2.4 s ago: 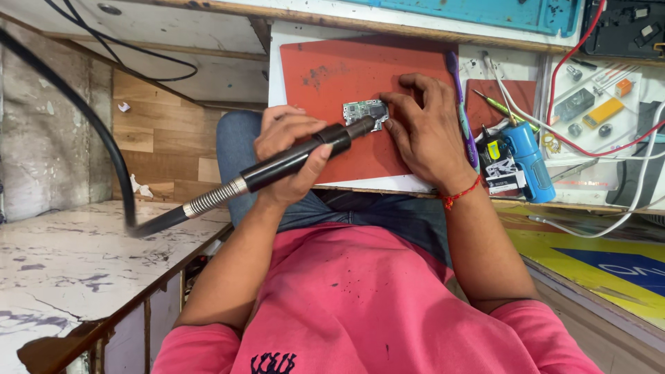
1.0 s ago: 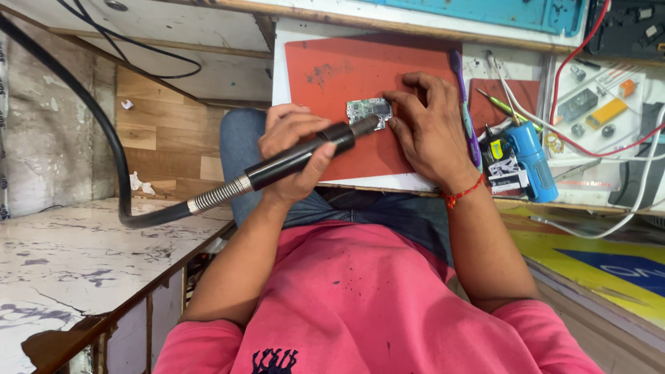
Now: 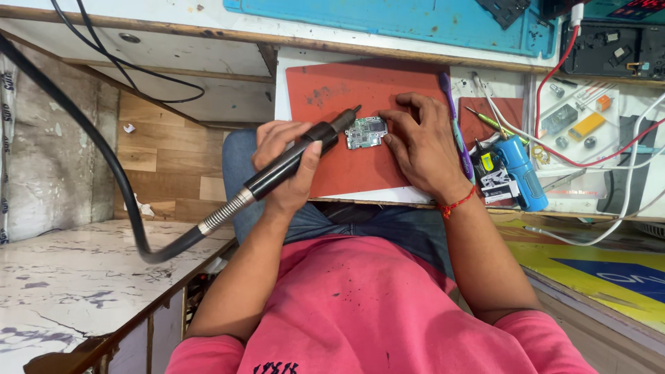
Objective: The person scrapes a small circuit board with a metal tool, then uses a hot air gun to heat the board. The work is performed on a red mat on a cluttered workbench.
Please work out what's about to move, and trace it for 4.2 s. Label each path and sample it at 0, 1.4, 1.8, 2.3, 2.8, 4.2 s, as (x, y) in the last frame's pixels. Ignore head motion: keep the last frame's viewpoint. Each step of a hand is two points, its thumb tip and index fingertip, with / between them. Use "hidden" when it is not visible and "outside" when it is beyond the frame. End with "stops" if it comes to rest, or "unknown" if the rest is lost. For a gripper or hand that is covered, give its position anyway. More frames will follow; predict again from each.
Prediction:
black hot air gun with hose: (292, 161) (270, 171) (276, 175) (269, 160) (291, 168) (304, 171)
small green circuit board: (366, 133) (366, 130) (365, 131) (366, 130) (370, 120) (364, 129)
left hand: (327, 152)/(315, 133) (309, 165)/(298, 148) (307, 161)/(297, 144) (309, 157)/(297, 142) (321, 150)/(309, 131) (334, 158)/(323, 138)

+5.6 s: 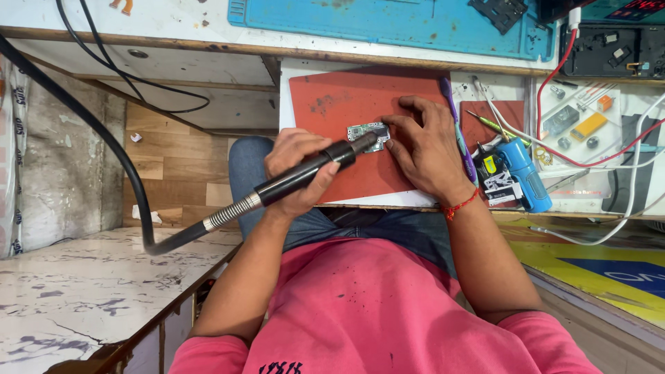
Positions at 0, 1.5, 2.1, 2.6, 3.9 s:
black hot air gun with hose: (306, 173) (305, 172) (297, 167) (293, 169) (305, 176)

